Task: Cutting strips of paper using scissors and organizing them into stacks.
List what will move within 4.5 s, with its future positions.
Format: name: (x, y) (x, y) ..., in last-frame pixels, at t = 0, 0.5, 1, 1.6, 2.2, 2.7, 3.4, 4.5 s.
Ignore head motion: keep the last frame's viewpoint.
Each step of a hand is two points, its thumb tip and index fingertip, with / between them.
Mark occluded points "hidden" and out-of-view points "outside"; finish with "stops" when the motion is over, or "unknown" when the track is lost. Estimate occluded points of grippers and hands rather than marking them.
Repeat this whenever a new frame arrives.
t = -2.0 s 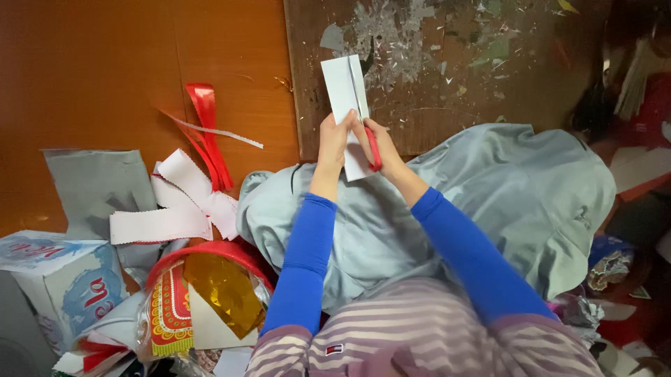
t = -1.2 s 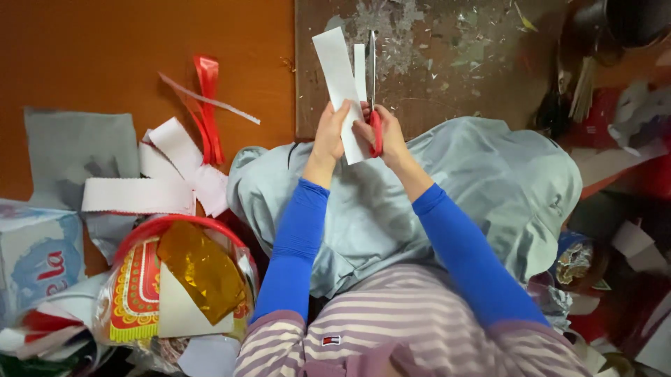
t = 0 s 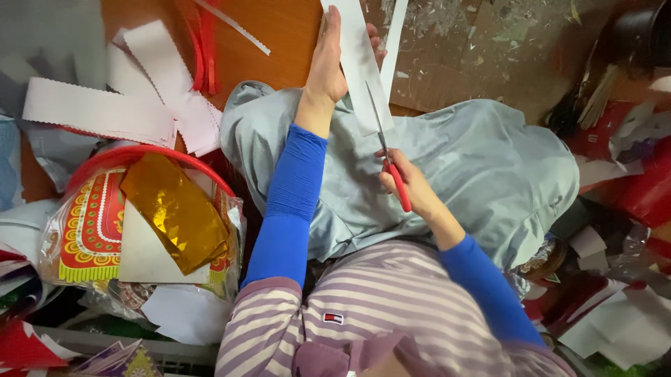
red-handled scissors: (387, 155) (384, 155) (383, 142) (381, 137) (372, 109) (379, 88) (389, 101) (406, 116)
white paper sheet: (360, 61) (358, 56) (360, 60) (360, 78) (360, 88) (364, 79) (300, 65) (177, 228)
narrow white paper strip: hidden hidden hidden hidden hidden (386, 46) (353, 53) (353, 53)
left hand: (329, 9)/(359, 12) (331, 8)/outside (335, 8)/(374, 2) (332, 8)/outside (337, 7)/outside (365, 24)/(373, 24) (277, 32)/(291, 24) (339, 38)/(328, 20)
right hand: (380, 175)/(377, 156) (377, 167)/(378, 170) (374, 152)/(375, 157) (365, 133)/(361, 133) (358, 115)/(366, 122) (367, 89)/(368, 97) (380, 102)/(374, 108) (400, 117)/(393, 121)

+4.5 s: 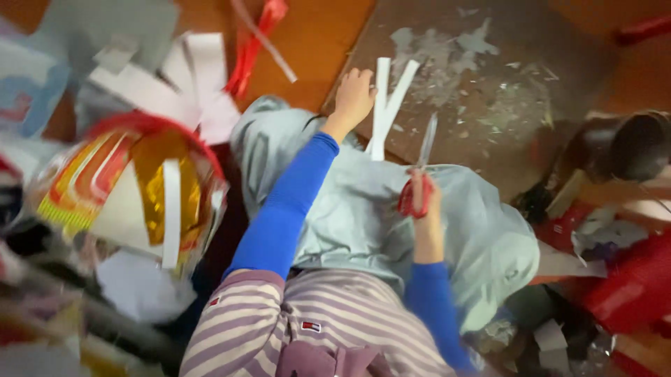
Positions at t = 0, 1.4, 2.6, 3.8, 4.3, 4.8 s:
red-handled scissors: (420, 173) (368, 225) (375, 235) (453, 202) (349, 224) (353, 221)
narrow white paper strip: (381, 107) (334, 165) (352, 190) (381, 183) (294, 135) (315, 140)
left hand: (378, 90)/(373, 73) (337, 161)/(344, 143) (358, 191)/(349, 200) (357, 214)/(362, 218) (300, 130)/(319, 123) (320, 140)/(337, 138)
right hand: (415, 172)/(407, 174) (369, 259)/(353, 230) (393, 250)/(360, 237) (431, 213)/(435, 202) (343, 248)/(338, 223) (338, 230)/(346, 222)

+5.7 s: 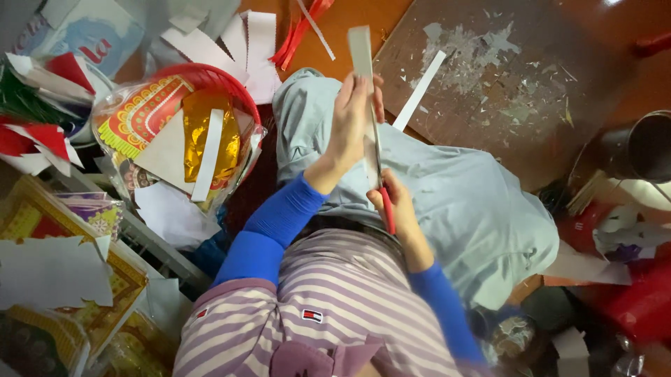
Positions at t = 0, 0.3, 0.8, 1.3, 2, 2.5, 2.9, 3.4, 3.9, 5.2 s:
red-handled scissors: (381, 181) (378, 187) (378, 181) (379, 176) (383, 178) (401, 165) (436, 162) (386, 177) stops
narrow white paper strip: (365, 94) (361, 116) (366, 132) (373, 142) (375, 149) (401, 135) (434, 129) (379, 78) (375, 82) (374, 72)
left hand: (360, 77)/(377, 83) (348, 67)/(366, 73) (353, 75)/(371, 83) (362, 87)/(380, 96) (361, 91)/(380, 88) (406, 140)/(402, 140) (396, 159)/(397, 170) (386, 56)/(402, 70) (372, 72)/(389, 82) (368, 74)/(382, 88)
right hand: (366, 190)/(374, 185) (362, 195)/(372, 192) (363, 189)/(373, 190) (364, 179)/(380, 185) (370, 178)/(373, 180) (390, 170)/(390, 178) (427, 163)/(420, 163) (376, 190)/(372, 176) (369, 184)/(375, 173) (368, 187)/(376, 175)

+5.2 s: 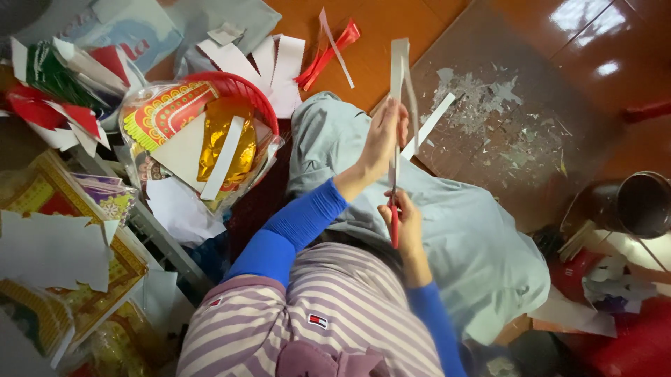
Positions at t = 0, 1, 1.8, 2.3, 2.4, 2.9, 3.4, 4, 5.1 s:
red-handled scissors: (394, 197) (395, 203) (399, 200) (406, 195) (407, 196) (417, 199) (488, 158) (492, 137) (466, 159)
narrow white paper strip: (398, 99) (407, 141) (408, 146) (419, 165) (419, 164) (410, 132) (449, 156) (385, 27) (345, 36)
left hand: (393, 100)/(403, 115) (401, 99)/(410, 110) (403, 117)/(401, 117) (413, 143)/(413, 145) (411, 144)/(412, 146) (400, 121)/(401, 120) (455, 157)/(456, 158) (378, 48)/(374, 42) (462, 75)/(469, 66)
right hand: (378, 205)/(387, 195) (379, 205)/(393, 208) (384, 201)/(393, 201) (391, 194)/(401, 201) (392, 194)/(401, 201) (405, 211)/(417, 197) (457, 167)/(476, 154) (469, 143)/(482, 135) (450, 164)/(453, 161)

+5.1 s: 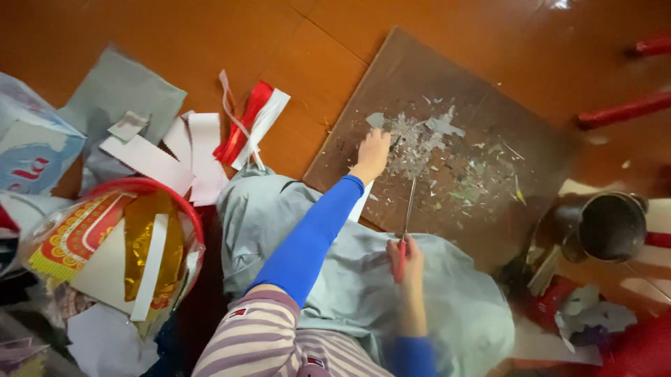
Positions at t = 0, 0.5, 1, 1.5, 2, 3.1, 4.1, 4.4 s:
red-handled scissors: (405, 232) (403, 243) (384, 274) (368, 304) (366, 302) (378, 290) (415, 250) (443, 261)
narrow white paper strip: (364, 192) (364, 224) (334, 232) (334, 249) (331, 251) (354, 254) (314, 86) (403, 252)
left hand: (383, 145)/(387, 136) (361, 199)/(360, 195) (342, 207)/(348, 208) (324, 211)/(352, 223) (319, 209)/(347, 231) (370, 252)/(359, 261) (453, 40)/(445, 41) (407, 250)/(408, 249)
right hand: (390, 241)/(394, 235) (387, 252)/(391, 243) (372, 292)/(369, 272) (372, 337)/(351, 296) (371, 336)/(351, 295) (411, 302)/(361, 286) (421, 257)/(402, 245) (413, 263)/(430, 250)

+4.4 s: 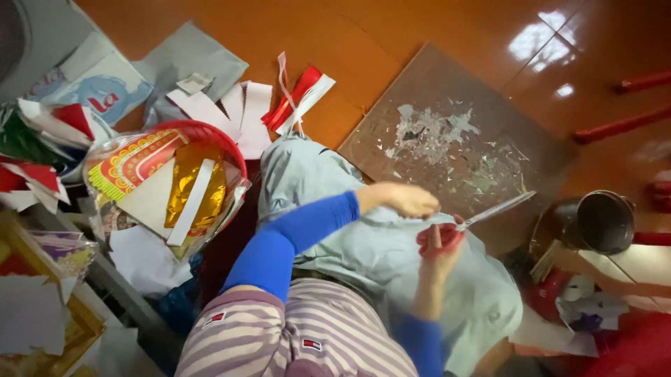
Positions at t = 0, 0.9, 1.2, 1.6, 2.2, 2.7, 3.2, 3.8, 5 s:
red-handled scissors: (463, 225) (483, 231) (408, 225) (374, 219) (373, 220) (374, 222) (373, 228) (373, 225) (388, 219)
narrow white paper strip: (425, 219) (421, 220) (377, 135) (373, 141) (368, 132) (369, 132) (369, 157) (370, 182) (391, 193)
left hand: (429, 215)/(430, 216) (386, 224)/(384, 231) (380, 127)/(392, 134) (374, 132)/(387, 138) (366, 116)/(380, 127) (368, 120)/(381, 131) (367, 128)/(380, 138) (369, 128)/(379, 140) (394, 194)/(394, 198)
right hand: (435, 224)/(452, 215) (459, 228)/(473, 220) (401, 231)/(397, 222) (363, 228)/(366, 218) (362, 228)/(364, 225) (363, 227)/(364, 226) (359, 229)/(365, 225) (360, 231)/(368, 230) (376, 219)/(377, 214)

